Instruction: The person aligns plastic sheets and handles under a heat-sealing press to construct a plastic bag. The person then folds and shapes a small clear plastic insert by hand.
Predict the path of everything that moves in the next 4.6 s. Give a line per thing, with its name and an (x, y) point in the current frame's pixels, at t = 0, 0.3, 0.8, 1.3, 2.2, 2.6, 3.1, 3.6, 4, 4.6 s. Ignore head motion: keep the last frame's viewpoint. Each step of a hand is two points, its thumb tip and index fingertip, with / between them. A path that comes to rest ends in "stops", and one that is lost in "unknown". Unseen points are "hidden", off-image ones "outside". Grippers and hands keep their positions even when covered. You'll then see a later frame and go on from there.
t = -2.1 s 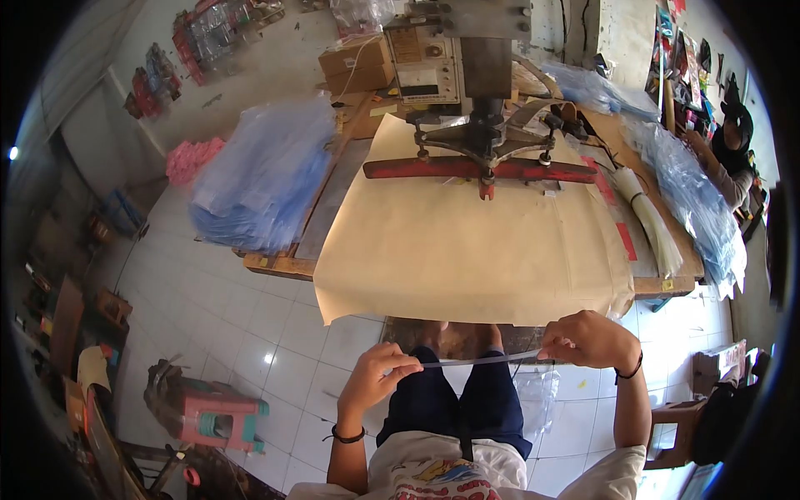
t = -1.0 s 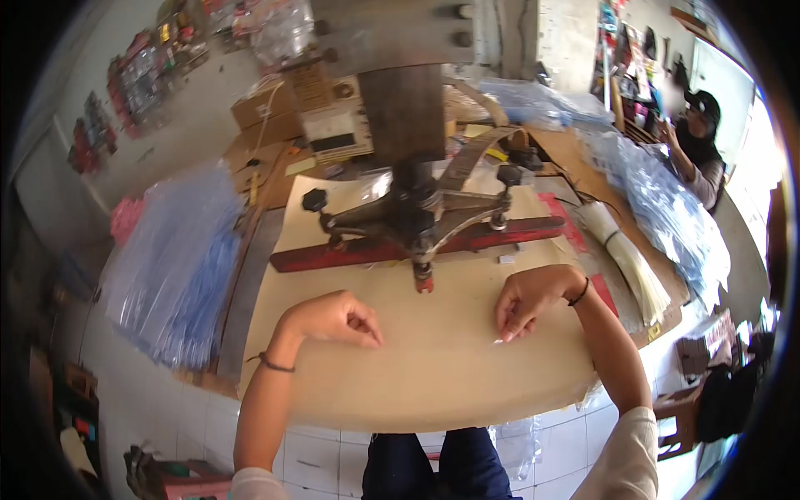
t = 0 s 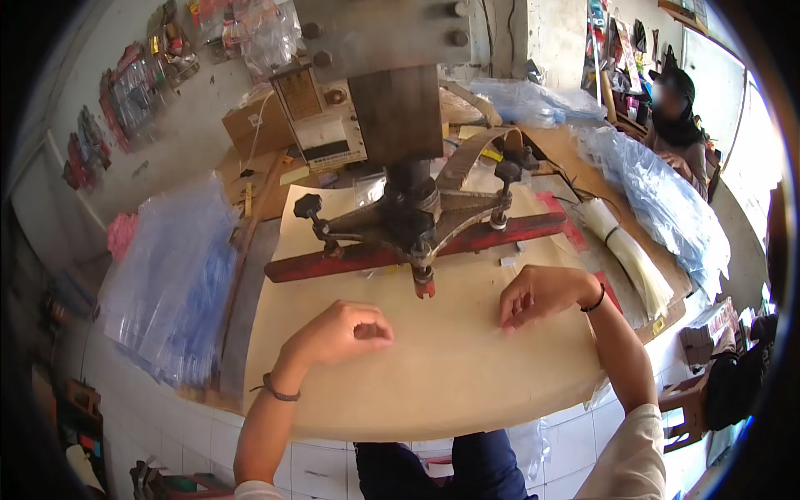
clear plastic handle strip: (448, 343) (453, 339) (436, 341) (433, 331) (430, 325) (432, 323) (432, 323) (432, 322) (434, 309) (439, 301)
left hand: (387, 346)/(390, 339) (388, 330)/(395, 324) (388, 326)/(394, 320) (392, 305)/(401, 296) (394, 299)/(398, 294) (394, 300)/(396, 294) (393, 300)/(396, 293) (395, 300)/(396, 294) (385, 298)/(395, 272) (382, 301)/(394, 270)
right hand: (508, 331)/(506, 327) (505, 329)/(501, 323) (478, 320)/(474, 314) (476, 316)/(471, 309) (476, 317)/(472, 309) (477, 317)/(472, 309) (476, 316)/(471, 308) (477, 315)/(473, 308) (486, 301)/(484, 295) (490, 282)/(485, 272)

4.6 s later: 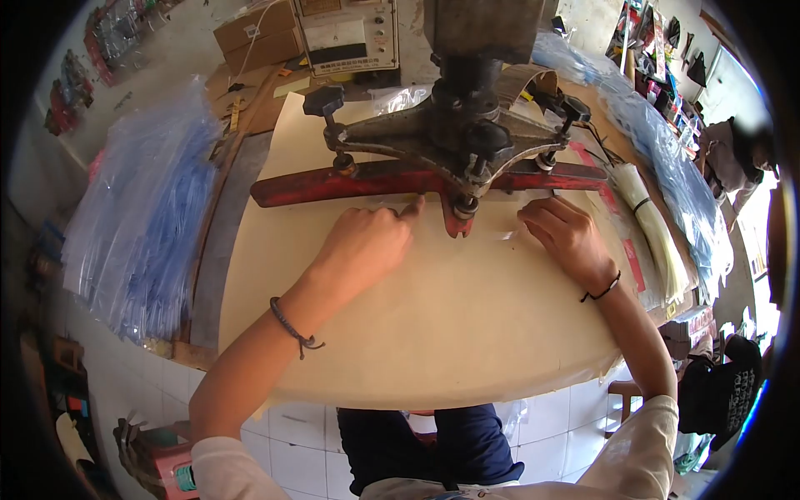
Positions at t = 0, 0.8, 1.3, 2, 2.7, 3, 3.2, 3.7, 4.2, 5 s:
left hand: (398, 235)/(414, 198) (395, 234)/(412, 198) (396, 237)/(413, 200) (401, 244)/(416, 216) (389, 400)/(360, 358) (366, 383)/(364, 363) stops
right hand: (529, 227)/(527, 215) (527, 218)/(523, 208) (527, 216)/(523, 207) (531, 223)/(529, 216) (519, 381)/(558, 341) (532, 358)/(554, 339) stops

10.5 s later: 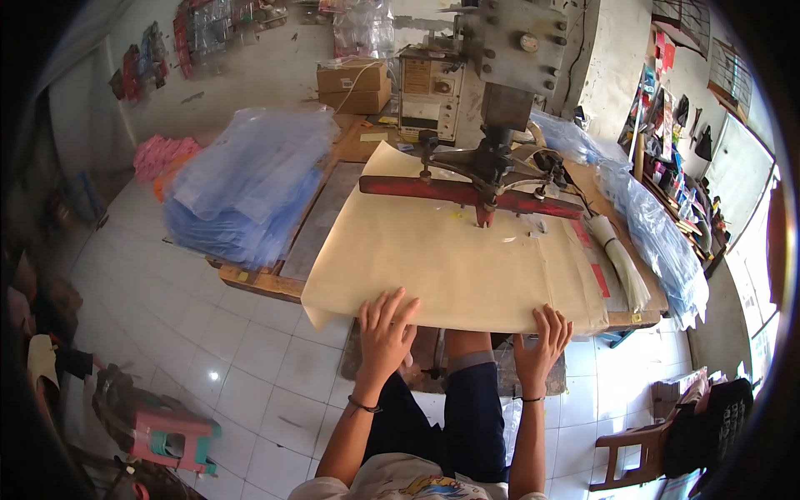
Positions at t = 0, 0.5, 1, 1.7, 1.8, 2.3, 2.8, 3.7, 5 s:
clear plastic bag: (450, 152) (450, 152) (450, 152) (476, 185) (474, 186) (474, 186) (476, 184) (473, 183) (439, 269)
left hand: (410, 324)/(416, 301) (417, 323)/(417, 300) (416, 288)/(420, 281) (449, 221)/(459, 208) (446, 220)/(458, 207) (448, 218)/(459, 208) (448, 219)/(458, 208) (434, 217)/(430, 213) (479, 343)/(486, 334)
right hand: (522, 335)/(536, 312) (520, 331)/(536, 311) (537, 303)/(537, 301) (526, 228)/(525, 221) (524, 225)/(522, 219) (519, 228)/(518, 222) (519, 230)/(516, 223) (525, 230)/(524, 224) (516, 237)/(510, 223)

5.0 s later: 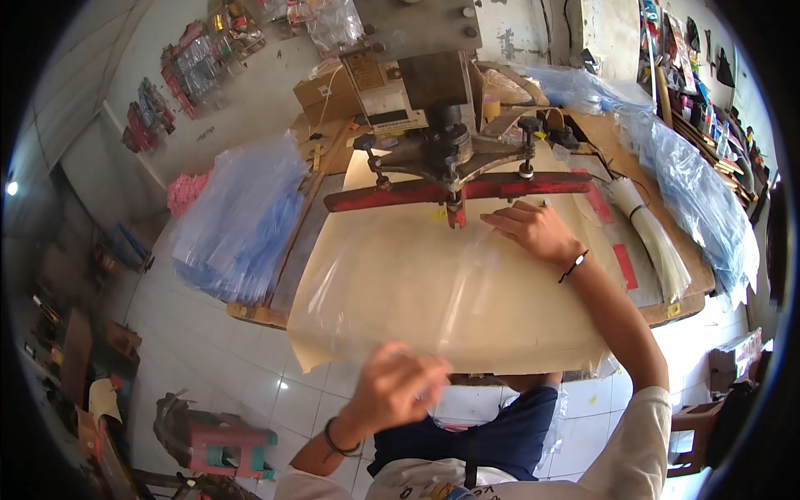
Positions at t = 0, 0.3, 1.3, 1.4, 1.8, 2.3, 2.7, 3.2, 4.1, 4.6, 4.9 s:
clear plastic handle strip: hidden hidden (586, 289) (583, 284) (587, 302) (572, 294) (472, 215) (469, 221) (458, 226) (463, 227) (465, 229)
clear plastic bag: (419, 281) (420, 302) (462, 348) (465, 341) (461, 337) (472, 342) (462, 319) (467, 328) (462, 328) (472, 329) (474, 325)
left hand: (437, 378)/(442, 369) (463, 405)/(476, 349) (457, 291)/(446, 269) (469, 287)/(450, 270) (465, 287)/(441, 282) (423, 317)/(418, 332) (371, 281)/(377, 299) (397, 308)/(405, 309) (394, 291)/(400, 297) (400, 295)/(402, 299) (404, 300)/(404, 300)
right hand: (501, 233)/(488, 218) (502, 248)/(488, 235) (501, 269)/(483, 251) (500, 267)/(481, 238) (501, 273)/(479, 254) (526, 302)/(485, 300) (542, 279)/(509, 264) (526, 271)/(507, 252) (522, 282)/(533, 281) (524, 286)/(535, 285) (526, 292)/(532, 290)

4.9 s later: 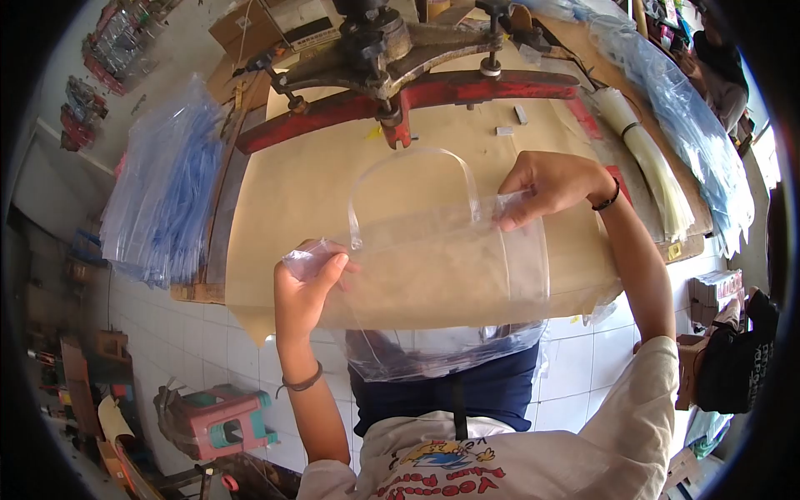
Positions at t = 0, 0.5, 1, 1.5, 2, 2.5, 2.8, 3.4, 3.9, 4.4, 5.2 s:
clear plastic handle strip: (410, 150) (418, 159) (427, 173) (437, 171) (444, 157) (443, 159) (445, 158) (446, 161) (447, 163) (449, 161) (441, 153)
clear plastic bag: (435, 290) (427, 292) (438, 303) (448, 296) (454, 288) (450, 288) (453, 286) (452, 290) (455, 288) (456, 288) (447, 282)
left hand: (341, 255)/(342, 253) (340, 255)/(342, 257) (353, 263)/(351, 262) (357, 261)/(354, 265) (366, 245)/(362, 238) (366, 245)/(368, 235) (381, 243)/(376, 244) (373, 241)/(374, 227) (376, 241)/(375, 230) (376, 238)/(373, 229) (367, 232)/(368, 225)
right hand: (504, 231)/(510, 225) (512, 243)/(504, 228) (499, 249)/(485, 236) (496, 232)/(490, 228) (493, 227)/(492, 224) (488, 235)/(494, 232) (482, 231)/(475, 230) (488, 234)/(495, 235) (485, 243)/(485, 239) (485, 238)/(515, 230) (487, 223)/(488, 221)

